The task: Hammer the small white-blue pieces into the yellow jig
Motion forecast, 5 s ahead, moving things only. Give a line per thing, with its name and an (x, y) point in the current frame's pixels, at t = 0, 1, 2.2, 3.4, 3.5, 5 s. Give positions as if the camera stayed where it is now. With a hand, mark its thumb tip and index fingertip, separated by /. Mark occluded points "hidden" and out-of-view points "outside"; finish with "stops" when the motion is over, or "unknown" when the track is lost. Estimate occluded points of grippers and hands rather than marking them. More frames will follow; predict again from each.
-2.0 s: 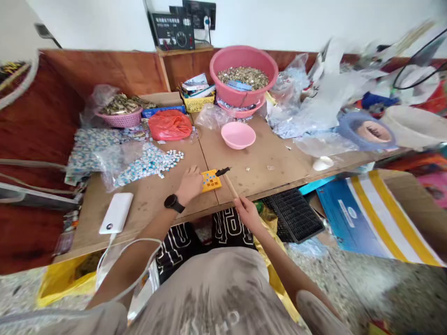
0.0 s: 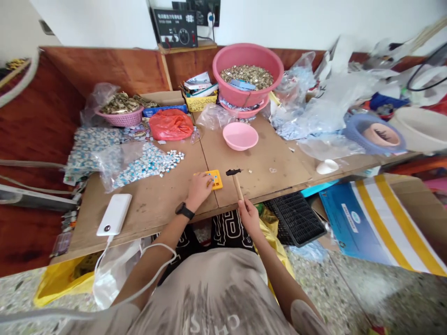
wooden-handled hammer: hidden (226, 191) (239, 188) (231, 191) (226, 194) (238, 191)
left hand: (211, 182)/(213, 182) (183, 186)/(182, 183) (164, 178)/(164, 177) (204, 189)/(204, 188) (203, 188)/(202, 185) (175, 181)/(178, 179)

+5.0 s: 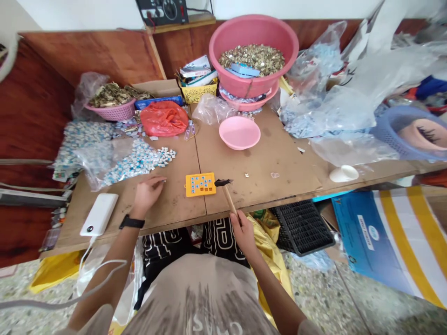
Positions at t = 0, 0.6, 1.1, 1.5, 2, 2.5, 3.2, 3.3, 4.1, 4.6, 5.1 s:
wooden-handled hammer: (229, 198) (232, 204) (233, 204) (226, 203) (220, 198) (230, 200) (230, 198) (229, 199) (224, 202) (222, 201) (220, 210)
left hand: (163, 183)/(167, 180) (164, 182)/(166, 181) (201, 190)/(205, 188) (201, 190)/(205, 187) (165, 179)/(168, 178) (163, 166)/(163, 166) (169, 177)/(170, 175) (183, 181)/(185, 179) (200, 188)/(202, 186) (161, 181)/(164, 179) (167, 164)/(171, 163)
right hand: (233, 215)/(231, 219) (232, 224)/(232, 232) (232, 224)/(233, 233) (227, 222)/(228, 226) (222, 216)/(224, 222) (227, 218)/(226, 223) (227, 216)/(226, 224) (227, 216)/(226, 224) (227, 219)/(227, 222) (224, 220)/(225, 223) (221, 228)/(223, 236)

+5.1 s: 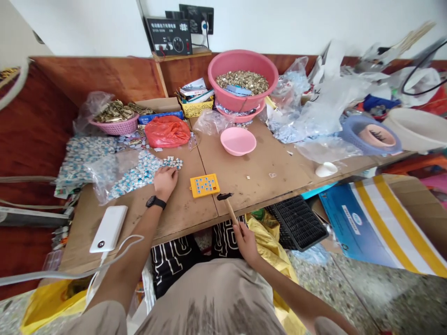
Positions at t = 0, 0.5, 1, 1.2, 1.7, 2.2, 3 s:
wooden-handled hammer: (231, 210) (236, 208) (239, 208) (239, 203) (236, 199) (222, 205) (231, 178)
left hand: (176, 172)/(178, 171) (213, 189)/(215, 192) (216, 190)/(217, 193) (215, 190)/(215, 195) (208, 197)/(206, 183) (205, 198)/(202, 184) (203, 199)/(200, 183)
right hand: (235, 227)/(237, 235) (238, 224)/(239, 233) (241, 223)/(242, 232) (243, 218)/(242, 225) (240, 215)/(237, 216) (231, 216)/(231, 221) (239, 192)/(238, 186)

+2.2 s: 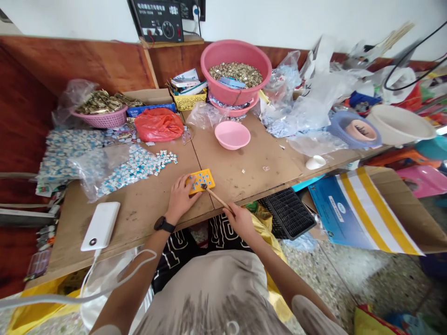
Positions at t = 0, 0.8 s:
wooden-handled hammer: (217, 198) (226, 172)
right hand: (226, 208)/(227, 213) (233, 185)/(233, 179)

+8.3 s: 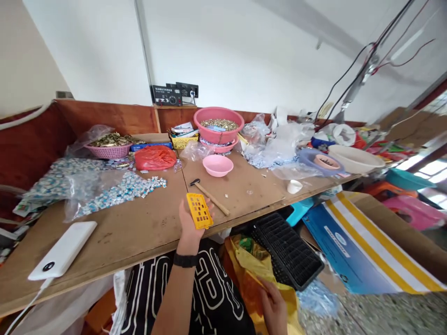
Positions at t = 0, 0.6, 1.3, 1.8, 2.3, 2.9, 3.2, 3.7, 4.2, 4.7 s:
yellow jig plate with square holes: (199, 210) (161, 213) (164, 217) (175, 214) (178, 210) (178, 208) (172, 206) (174, 210) (188, 196) (189, 204)
yellow jig backing plate: (256, 282) (178, 205) (192, 201) (182, 211) (185, 208) (183, 206) (177, 209) (173, 218) (189, 206) (189, 207)
left hand: (188, 199)/(202, 196) (180, 218)/(157, 192) (154, 204)/(169, 199) (191, 234)/(173, 196) (194, 240)/(170, 193) (188, 237)/(174, 194) (176, 215)/(177, 199) (165, 213)/(166, 210) (174, 213)/(175, 207) (185, 210)/(185, 206)
right hand: (263, 275)/(262, 271) (169, 198)/(167, 185) (172, 212)/(192, 181) (178, 204)/(174, 195) (173, 230)/(180, 188) (187, 205)/(178, 190) (174, 207)/(179, 188) (178, 210)/(178, 208) (206, 198)/(203, 190) (189, 206)/(194, 201)

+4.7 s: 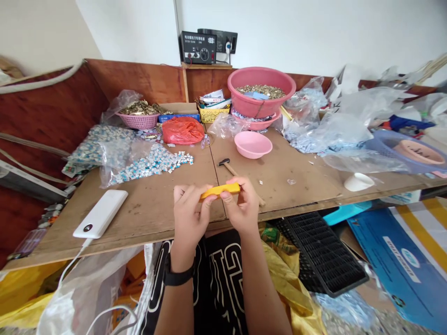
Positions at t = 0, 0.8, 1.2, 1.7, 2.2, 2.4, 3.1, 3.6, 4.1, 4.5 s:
yellow jig plate with square holes: (221, 188) (212, 188) (208, 195) (204, 185) (212, 190) (207, 189) (211, 190) (212, 187) (201, 189) (197, 190)
yellow jig backing plate: (221, 193) (212, 194) (210, 202) (204, 191) (213, 197) (209, 195) (212, 195) (212, 191) (202, 193) (198, 195)
left hand: (215, 196)/(215, 190) (201, 197)/(200, 188) (210, 202)/(208, 197) (196, 197)/(195, 185) (216, 200)/(211, 186) (205, 200)/(203, 194) (207, 198)/(204, 192) (209, 194)/(208, 190) (164, 174)/(163, 179) (170, 171)/(167, 175)
right hand: (221, 191)/(226, 185) (223, 193)/(227, 167) (219, 194)/(210, 192) (217, 191)/(217, 171) (229, 190)/(221, 185) (217, 195)/(210, 181) (217, 194)/(217, 186) (222, 186)/(217, 182) (212, 194)/(208, 191) (210, 194)/(205, 193)

